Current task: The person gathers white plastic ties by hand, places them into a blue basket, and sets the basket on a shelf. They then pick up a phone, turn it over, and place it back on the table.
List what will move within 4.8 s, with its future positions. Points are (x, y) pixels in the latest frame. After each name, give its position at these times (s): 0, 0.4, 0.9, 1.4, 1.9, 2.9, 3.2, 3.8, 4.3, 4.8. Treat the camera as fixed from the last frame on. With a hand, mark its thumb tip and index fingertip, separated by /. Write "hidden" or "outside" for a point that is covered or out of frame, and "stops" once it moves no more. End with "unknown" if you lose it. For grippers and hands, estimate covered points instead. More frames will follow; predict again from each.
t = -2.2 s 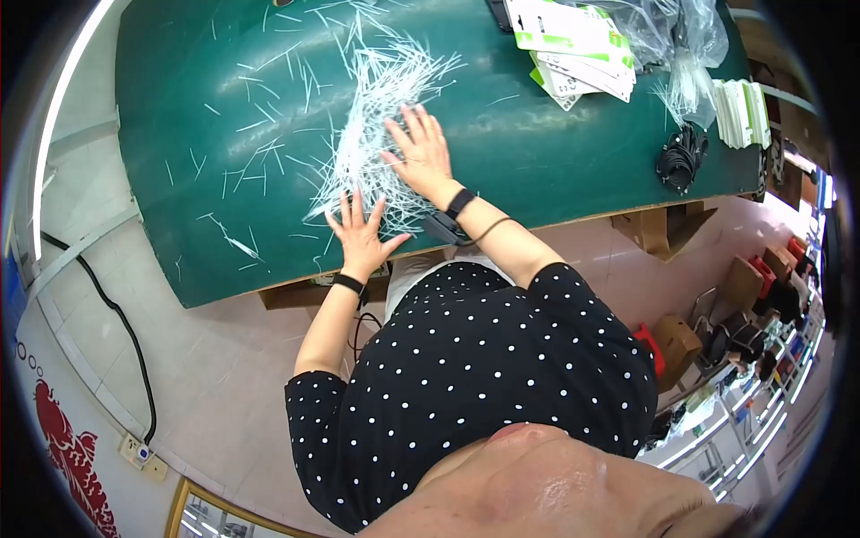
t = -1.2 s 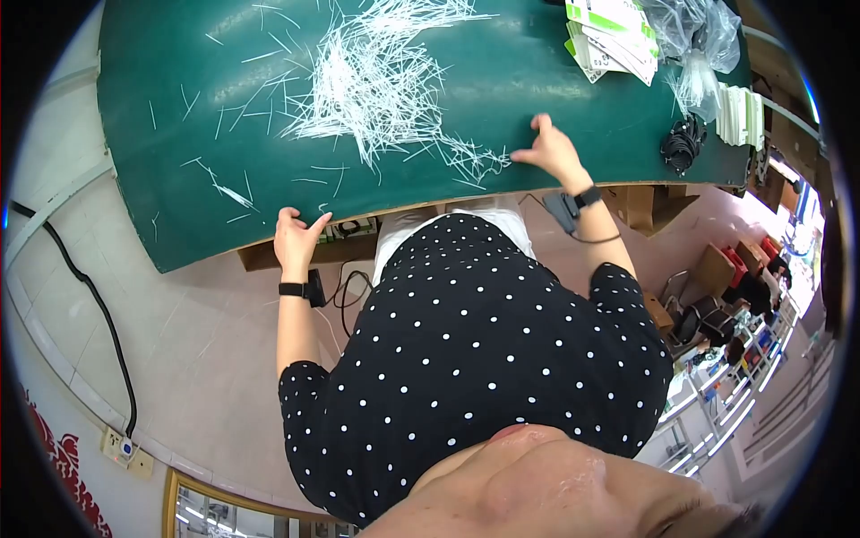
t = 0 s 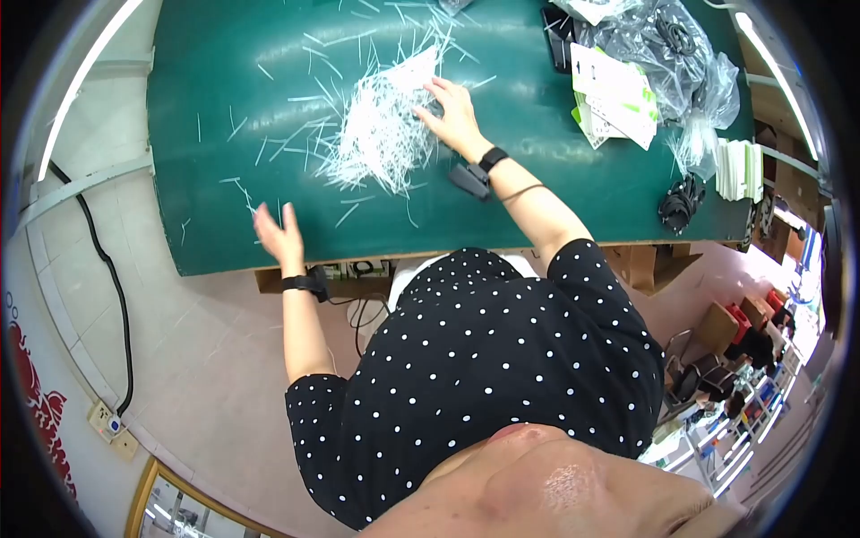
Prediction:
pile of white plastic ties: (380, 128) (395, 120) (395, 120) (395, 120) (390, 125) (379, 129) (379, 129) (379, 129) (364, 137) (372, 137)
left hand: (286, 207)/(261, 203) (313, 180)/(280, 178) (358, 150)/(330, 130) (357, 151)/(333, 128) (304, 142)/(279, 131) (245, 148)/(220, 150) (270, 108)/(243, 99) (219, 113)/(195, 125) (288, 161)/(271, 138) (197, 187)/(184, 208)
right hand: (427, 104)/(439, 79) (529, 18)/(558, 14) (561, 43)/(569, 39) (511, 21)/(513, 15) (436, 42)/(437, 23) (324, 69)/(317, 49) (311, 37)/(307, 18) (266, 16)/outside (314, 118)/(296, 111) (299, 113)/(278, 91)

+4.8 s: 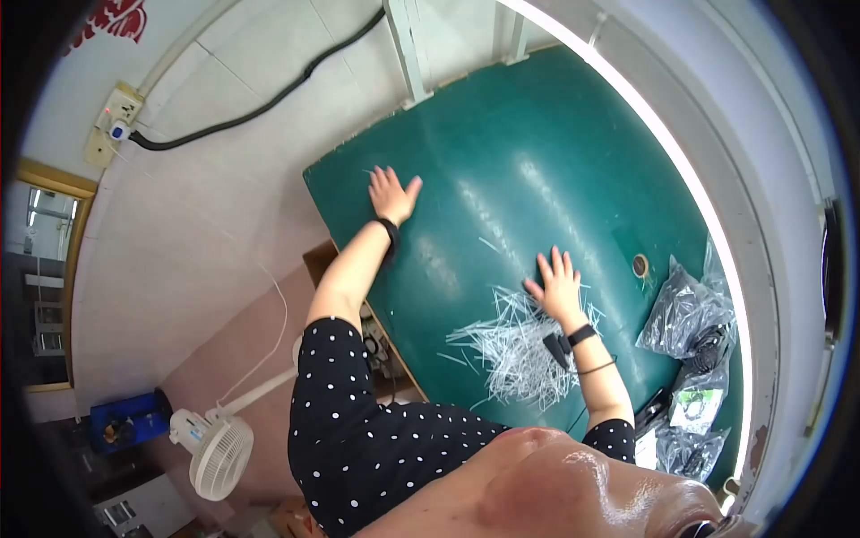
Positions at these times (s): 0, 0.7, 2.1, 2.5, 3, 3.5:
blue plastic basket: outside outside outside outside (675, 46) (769, 155)
left hand: (418, 181)/(387, 167) (495, 41)/(503, 48) unknown
right hand: (531, 282)/(545, 253) (573, 323)/(581, 313) unknown

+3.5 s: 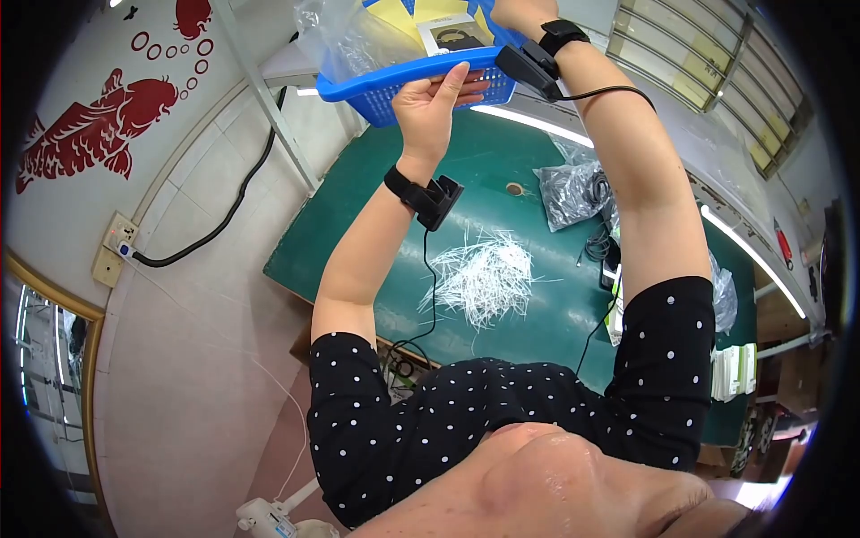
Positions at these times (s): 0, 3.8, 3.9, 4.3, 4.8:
blue plastic basket: (414, 65) hidden (349, 250) (370, 248) (370, 248)

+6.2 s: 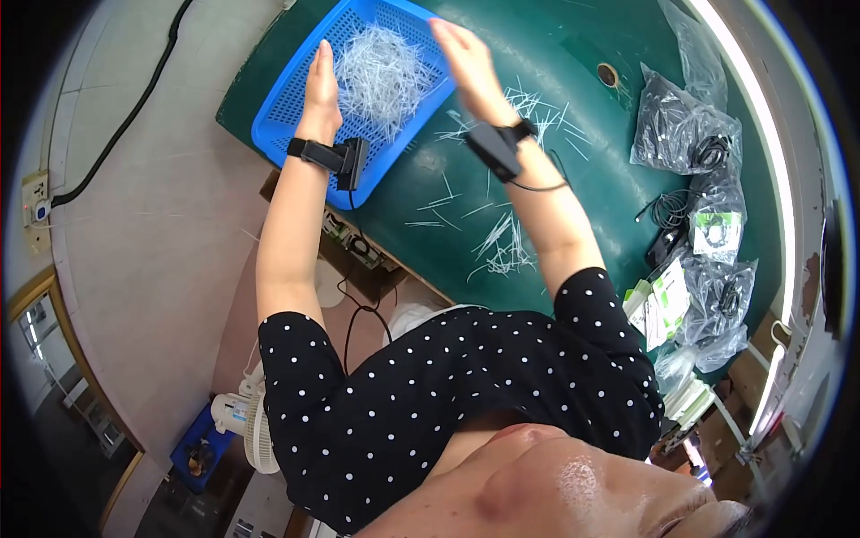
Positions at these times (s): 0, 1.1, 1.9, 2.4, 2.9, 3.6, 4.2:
left hand: (327, 47)/(324, 50) (474, 162)/(447, 127) (484, 194)/(463, 156) (470, 277)/(470, 227) (488, 289)/(497, 237) (506, 256)/(516, 230) (367, 138)/(342, 93)
right hand: (435, 29)/(431, 23) (519, 121)/(522, 102) (553, 125)/(564, 109) (546, 231)/(555, 212) (553, 276)/(569, 252) (516, 252)/(524, 229) (366, 139)/(377, 104)

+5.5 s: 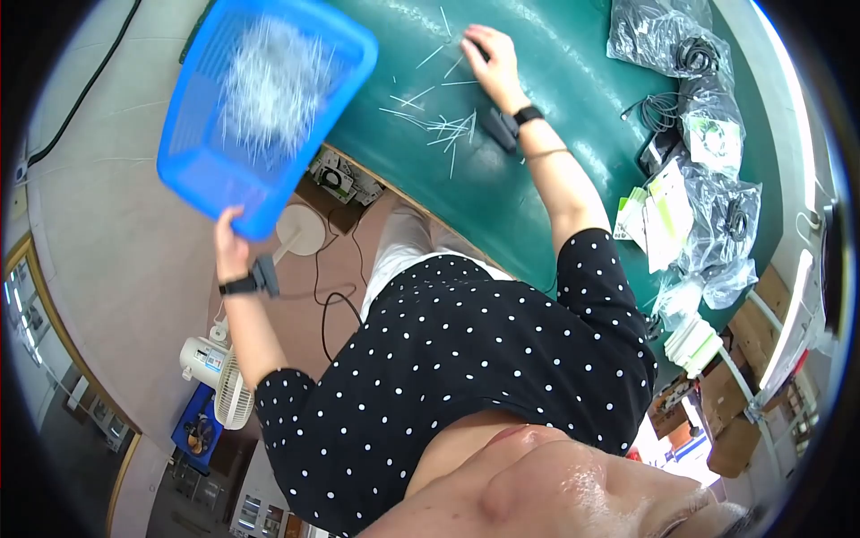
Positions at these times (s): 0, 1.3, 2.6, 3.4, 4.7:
pile of white plastic ties: (273, 87) (355, 231) (321, 213) (327, 210) (239, 100)
blue plastic basket: (266, 110) (342, 246) (310, 220) (309, 224) (213, 133)
left hand: (238, 209)/(240, 193) (291, 289)/(294, 274) (265, 274)/(266, 260) (275, 284)/(277, 270) (212, 226)/(213, 211)
right hand: (462, 48)/(464, 36) (432, 155)/(436, 149) (238, 161)/(229, 144) (309, 235)/(311, 229) (493, 299)/(494, 295)

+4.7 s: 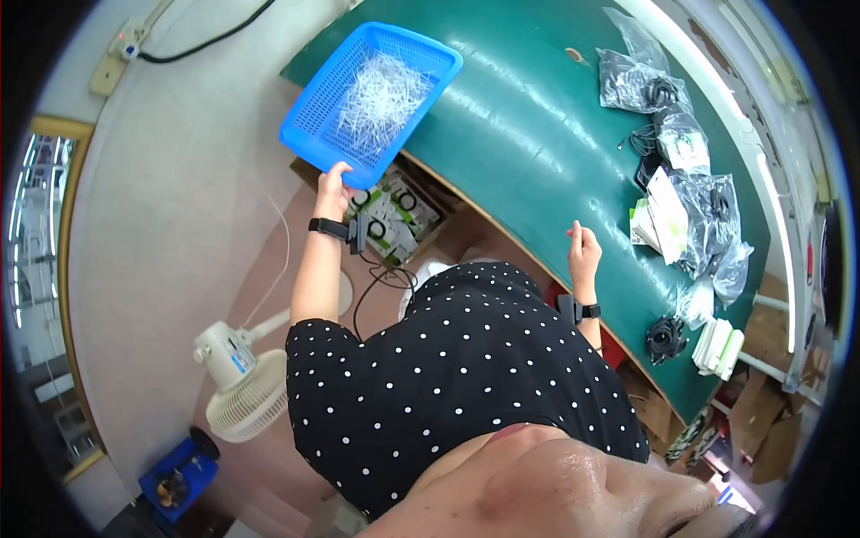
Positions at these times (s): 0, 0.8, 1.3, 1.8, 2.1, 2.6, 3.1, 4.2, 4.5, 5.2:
pile of white plastic ties: (380, 101) (317, 71) outside (546, 12) (592, 70) (551, 141) (563, 168) stops
blue plastic basket: (371, 104) (310, 77) outside (536, 9) (581, 84) (551, 139) (564, 160) stops
left hand: (347, 165)/(347, 158) (279, 159)/(280, 154) outside outside (443, 6)/(454, 5) (488, 124)/(488, 117) (499, 143)/(494, 140) (469, 117)/(463, 115) (482, 100)/(478, 101) (445, 95)/(434, 91)
right hand: (572, 229)/(570, 233) (586, 190)/(584, 192) (571, 182)/(570, 183) (583, 219)/(579, 219) (618, 205)/(610, 203) (634, 202)/(612, 192) (611, 224)/(610, 221) (588, 232)/(581, 234) (587, 235)/(581, 237) (583, 240)/(579, 242)

